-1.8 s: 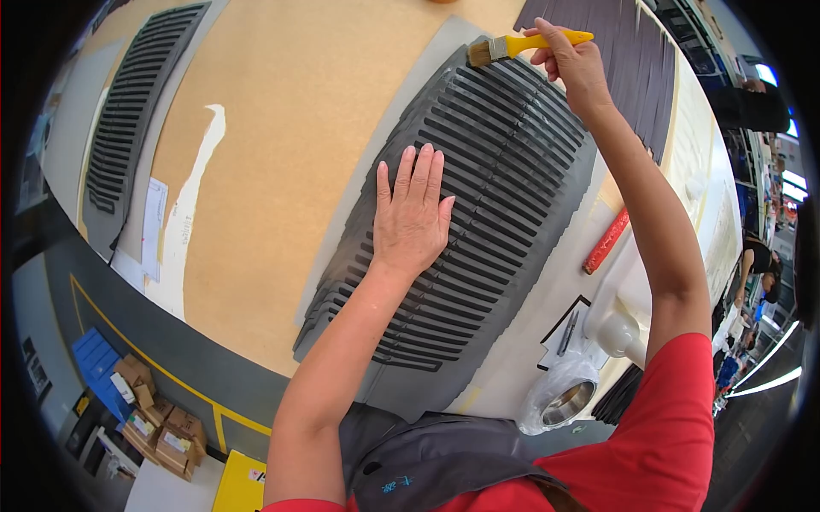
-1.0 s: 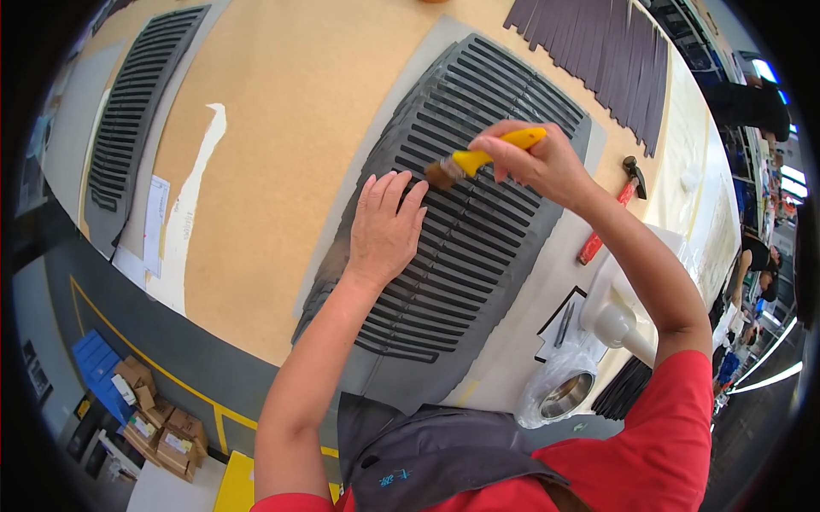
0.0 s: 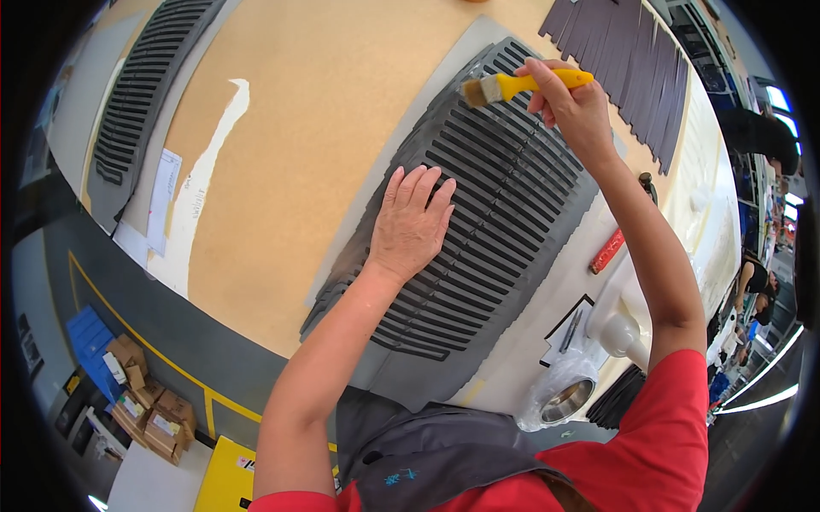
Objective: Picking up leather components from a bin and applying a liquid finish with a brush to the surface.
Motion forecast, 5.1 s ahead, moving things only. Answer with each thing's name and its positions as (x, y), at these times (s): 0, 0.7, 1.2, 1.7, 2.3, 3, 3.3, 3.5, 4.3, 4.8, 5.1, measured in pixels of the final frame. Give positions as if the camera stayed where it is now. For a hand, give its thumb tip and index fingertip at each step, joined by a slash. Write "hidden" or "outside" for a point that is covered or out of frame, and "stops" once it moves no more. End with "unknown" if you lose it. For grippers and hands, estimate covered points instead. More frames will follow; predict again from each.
yellow-handled paintbrush: (520, 84) (554, 133) (598, 172) (609, 253) (612, 309) (567, 261) (528, 220) (573, 187) (607, 231) (563, 287) (610, 237)
right hand: (530, 65)/(521, 76) (565, 121)/(557, 124) (615, 158)/(597, 157) (618, 247)/(595, 244) (633, 311)/(604, 287) (581, 260)/(569, 249) (528, 220)/(522, 216) (579, 183)/(570, 182) (617, 230)/(609, 224) (574, 284)/(565, 281) (619, 235)/(607, 233)

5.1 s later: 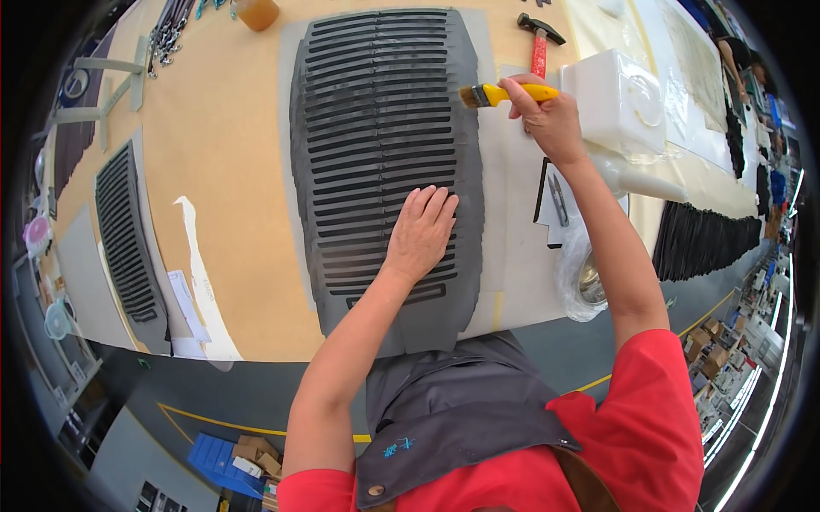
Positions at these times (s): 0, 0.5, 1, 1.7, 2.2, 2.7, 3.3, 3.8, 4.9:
yellow-handled paintbrush: (505, 93) (498, 58) (472, 134) (487, 103) (453, 71) (429, 93) (389, 33) (425, 9) (485, 6)
right hand: (506, 86)/(504, 92) (500, 41)/(498, 56) (472, 132)/(467, 137) (493, 86)/(489, 93) (454, 56)/(453, 66) (423, 72)/(428, 82) (381, 12)/(386, 26) outside/(435, 8) outside/(484, 1)

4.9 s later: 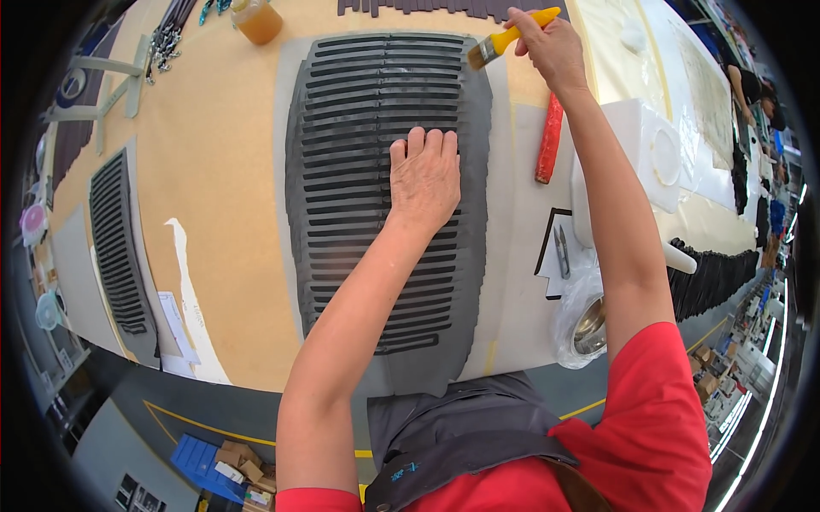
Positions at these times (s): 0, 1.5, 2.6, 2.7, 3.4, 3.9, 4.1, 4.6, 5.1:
yellow-handled paintbrush: (509, 37) (607, 352) (633, 361) (631, 360) (475, 305) (475, 188) (457, 285) (471, 305) (484, 320)
left hand: (453, 162)/(451, 139) (556, 315)/(547, 307) (548, 338)/(537, 328) (536, 345)/(527, 334) (395, 283)/(365, 255) (395, 283)/(369, 255) unknown
right hand: (510, 14)/(508, 31) (604, 361)/(607, 353) (654, 376)/(645, 362) (652, 373)/(641, 357) (482, 310)/(475, 296) (476, 207)/(470, 194) (466, 288)/(459, 274) (482, 303)/(474, 290) (490, 317)/(484, 306)

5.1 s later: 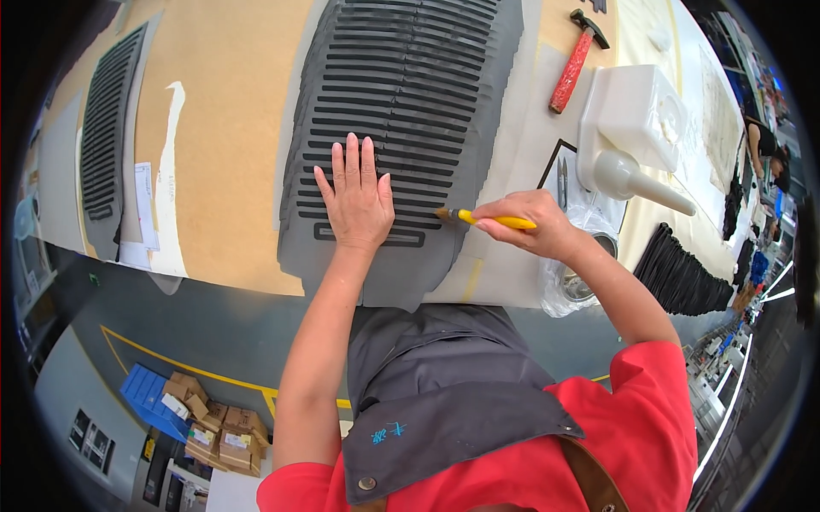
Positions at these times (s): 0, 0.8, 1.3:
yellow-handled paintbrush: (482, 219) (512, 141) (519, 100)
right hand: (489, 217)/(484, 204) (517, 139)/(513, 134) (523, 92)/(517, 95)

